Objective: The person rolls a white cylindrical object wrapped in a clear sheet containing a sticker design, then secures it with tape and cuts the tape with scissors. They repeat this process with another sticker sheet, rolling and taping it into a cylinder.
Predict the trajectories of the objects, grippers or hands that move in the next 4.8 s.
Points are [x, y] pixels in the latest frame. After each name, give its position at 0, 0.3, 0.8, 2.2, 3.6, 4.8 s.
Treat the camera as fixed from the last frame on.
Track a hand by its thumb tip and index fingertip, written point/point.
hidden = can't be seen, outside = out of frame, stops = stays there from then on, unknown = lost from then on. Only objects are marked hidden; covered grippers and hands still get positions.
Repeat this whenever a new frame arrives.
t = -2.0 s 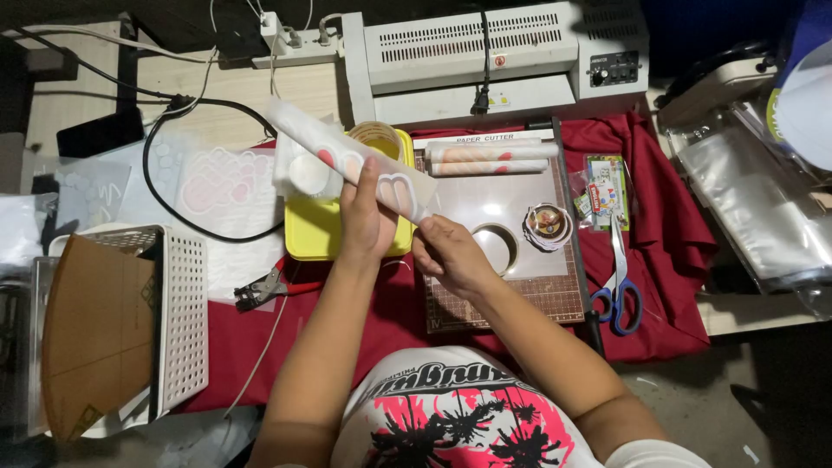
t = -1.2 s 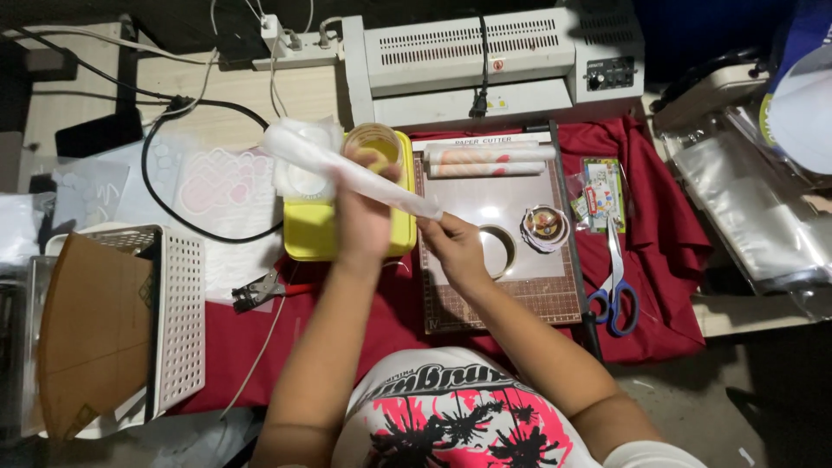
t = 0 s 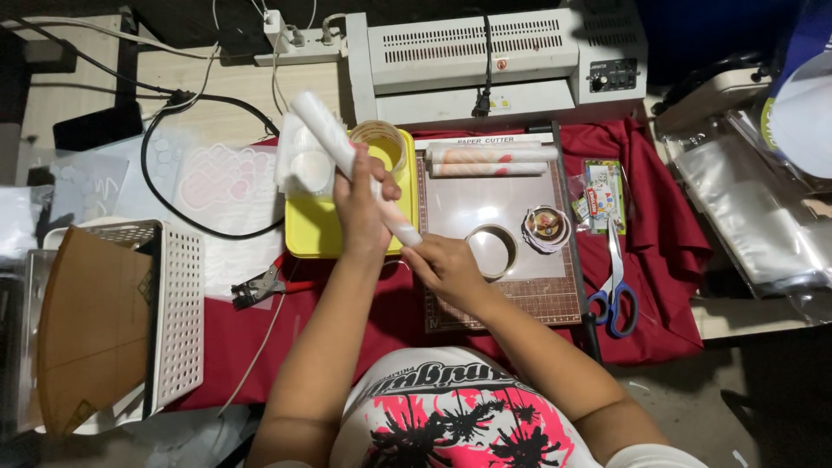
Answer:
left hand: [360, 152]/[366, 146] [365, 155]/[378, 145] [357, 157]/[377, 154] [359, 154]/[377, 156] [347, 147]/[359, 154] [342, 147]/[356, 158]
right hand: [405, 254]/[409, 254] [405, 252]/[409, 238] [444, 228]/[442, 253] [422, 237]/[420, 232] [440, 220]/[426, 253] [423, 236]/[431, 240]

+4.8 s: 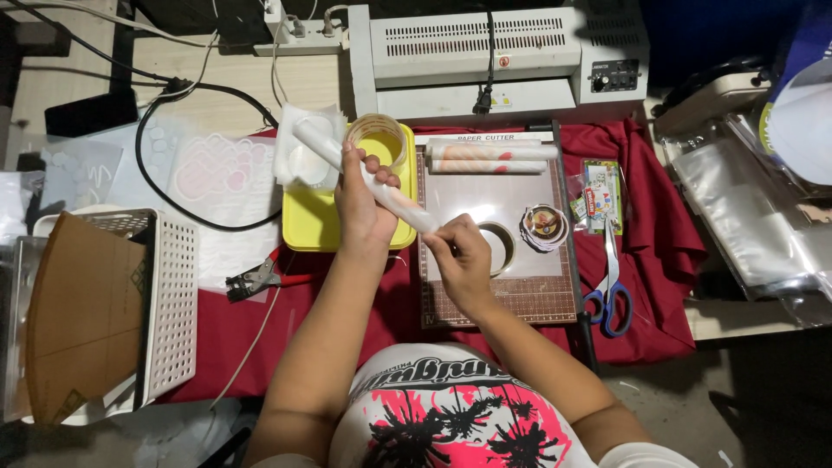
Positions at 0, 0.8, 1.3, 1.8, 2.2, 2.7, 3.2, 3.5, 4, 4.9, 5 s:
rolled white sticker sheet: [365, 177] [363, 180] [377, 186] [360, 177] [358, 175] [367, 183] [351, 176] [346, 173] [346, 171] [352, 174] [352, 174]
left hand: [346, 145]/[360, 157] [335, 144]/[353, 157] [350, 145]/[367, 159] [329, 140]/[347, 152] [326, 143]/[347, 151] [332, 144]/[351, 157] [304, 138]/[329, 147] [304, 137]/[330, 144] [308, 139]/[334, 144] [330, 142]/[349, 150] [332, 143]/[349, 149]
right hand: [425, 237]/[433, 241] [430, 244]/[430, 227] [428, 238]/[441, 240] [438, 236]/[430, 231] [438, 229]/[442, 226] [458, 228]/[448, 230] [453, 227]/[439, 247] [443, 231]/[434, 257] [445, 234]/[438, 248] [426, 245]/[430, 239] [424, 244]/[429, 238]

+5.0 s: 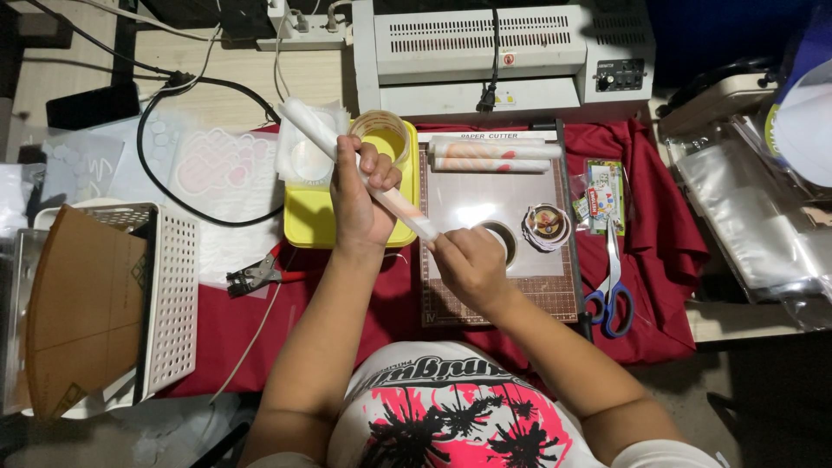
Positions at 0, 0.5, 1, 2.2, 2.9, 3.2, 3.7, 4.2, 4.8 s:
rolled white sticker sheet: [359, 172] [358, 170] [350, 165] [355, 163] [360, 168] [367, 174] [366, 175] [412, 185] [456, 205]
left hand: [339, 140]/[356, 146] [343, 141]/[358, 151] [326, 134]/[345, 145] [340, 135]/[356, 148] [348, 140]/[364, 152] [346, 145]/[363, 160] [339, 146]/[359, 162] [423, 172]/[443, 182] [462, 221]/[462, 222]
right hand: [431, 243]/[436, 237] [437, 242]/[434, 233] [433, 240]/[424, 251] [427, 236]/[434, 239] [440, 232]/[438, 221] [453, 223]/[452, 214] [447, 219]/[447, 207] [431, 225]/[430, 218] [461, 235]/[464, 227]

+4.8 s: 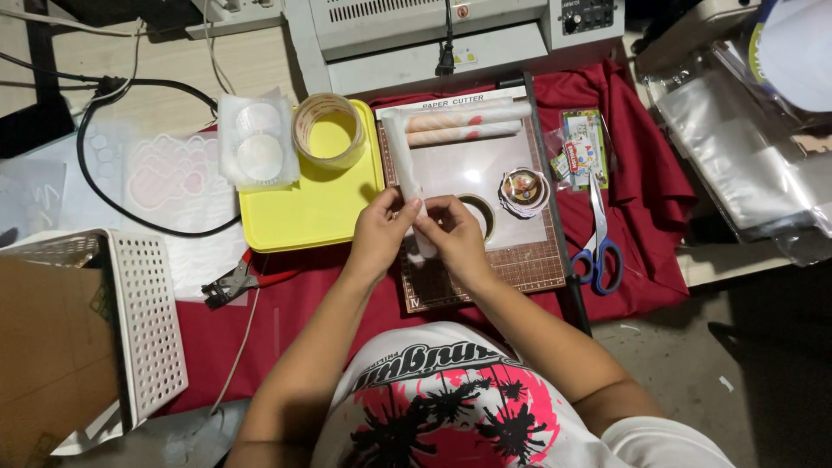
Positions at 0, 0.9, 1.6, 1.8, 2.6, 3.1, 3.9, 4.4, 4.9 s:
rolled white sticker sheet: [410, 186] [453, 232] [464, 269] [459, 266] [442, 261] [436, 232] [432, 222] [419, 243] [410, 234]
cream masking tape roll: [472, 218] [468, 219] [444, 212] [432, 208] [428, 223] [452, 236] [442, 276] [422, 293] [410, 287]
left hand: [417, 203]/[419, 202] [452, 247]/[452, 235] [443, 272]/[449, 255] [436, 272]/[444, 252] [431, 275]/[436, 255] [430, 250]/[427, 239] [450, 270]/[449, 237] [434, 275]/[431, 260] [423, 264]/[422, 253]
right hand: [419, 217]/[422, 208] [492, 246]/[493, 226] [490, 228]/[482, 207] [468, 231]/[471, 215] [456, 248]/[458, 240] [470, 229]/[476, 224] [453, 242]/[460, 239] [442, 253]/[445, 255] [429, 251]/[434, 252]

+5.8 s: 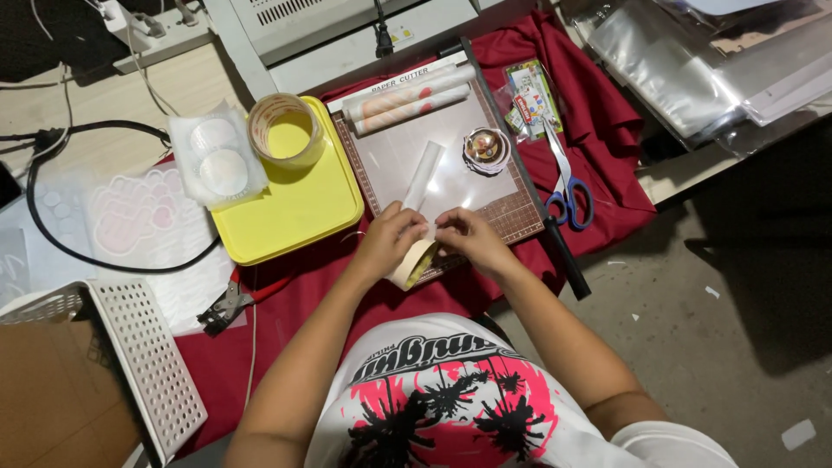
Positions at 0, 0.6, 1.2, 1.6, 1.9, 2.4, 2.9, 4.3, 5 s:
rolled white sticker sheet: [410, 204] [401, 203] [397, 201] [395, 201] [394, 201] [395, 204] [398, 204] [454, 198] [454, 192]
cream masking tape roll: [415, 263] [420, 266] [421, 266] [420, 267] [421, 267] [420, 265] [413, 262] [417, 228] [417, 228]
blue-handled scissors: [566, 179] [563, 179] [541, 233] [516, 230] [517, 229] [514, 229] [518, 227] [557, 178] [557, 178]
left hand: [424, 229]/[422, 225] [419, 222]/[415, 220] [423, 238]/[414, 219] [424, 237]/[413, 220] [424, 238]/[415, 220] [423, 240]/[414, 220] [423, 240]/[415, 219] [462, 232]/[470, 205] [467, 224]/[468, 199]
right hand: [440, 233]/[438, 222] [553, 210]/[576, 194] [574, 282]/[566, 243] [548, 277]/[540, 244] [544, 269]/[534, 249] [546, 262]/[528, 244] [547, 262]/[532, 240] [478, 209]/[478, 205] [470, 181]/[487, 151]

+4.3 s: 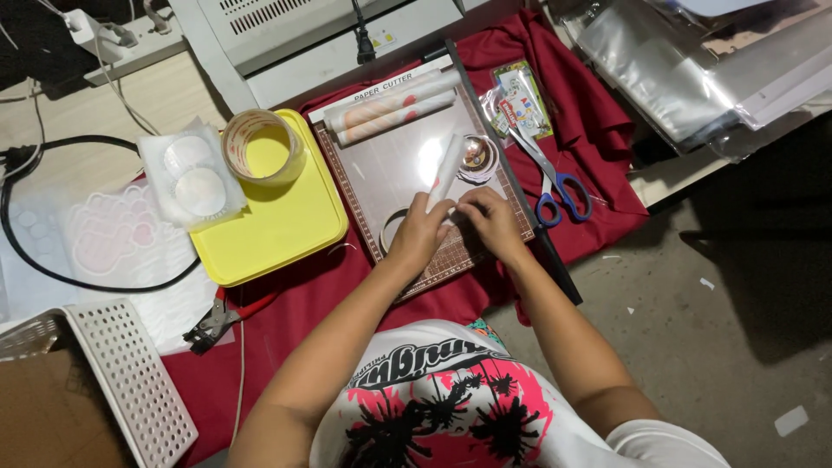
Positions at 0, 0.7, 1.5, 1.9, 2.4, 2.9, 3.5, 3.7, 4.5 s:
rolled white sticker sheet: [435, 198] [436, 191] [395, 205] [368, 208] [359, 209] [356, 210] [387, 231] [395, 235] [417, 153]
small cut piece of tape: hidden [470, 142] [428, 132] [403, 171] [368, 227] [362, 223] hidden hidden hidden
left hand: [445, 231]/[452, 204] [449, 224]/[449, 198] [396, 229]/[400, 199] [374, 236]/[370, 192] [367, 250]/[356, 203] [362, 249]/[353, 208] [379, 271]/[381, 216] [378, 269]/[367, 200] [381, 193]/[382, 166]
right hand: [461, 208]/[461, 204] [451, 180]/[468, 148] [396, 181]/[423, 129] [415, 177]/[413, 183] [375, 226]/[380, 227] [369, 224]/[384, 217] [385, 240]/[368, 208] [402, 240]/[377, 233] [458, 136]/[472, 108]

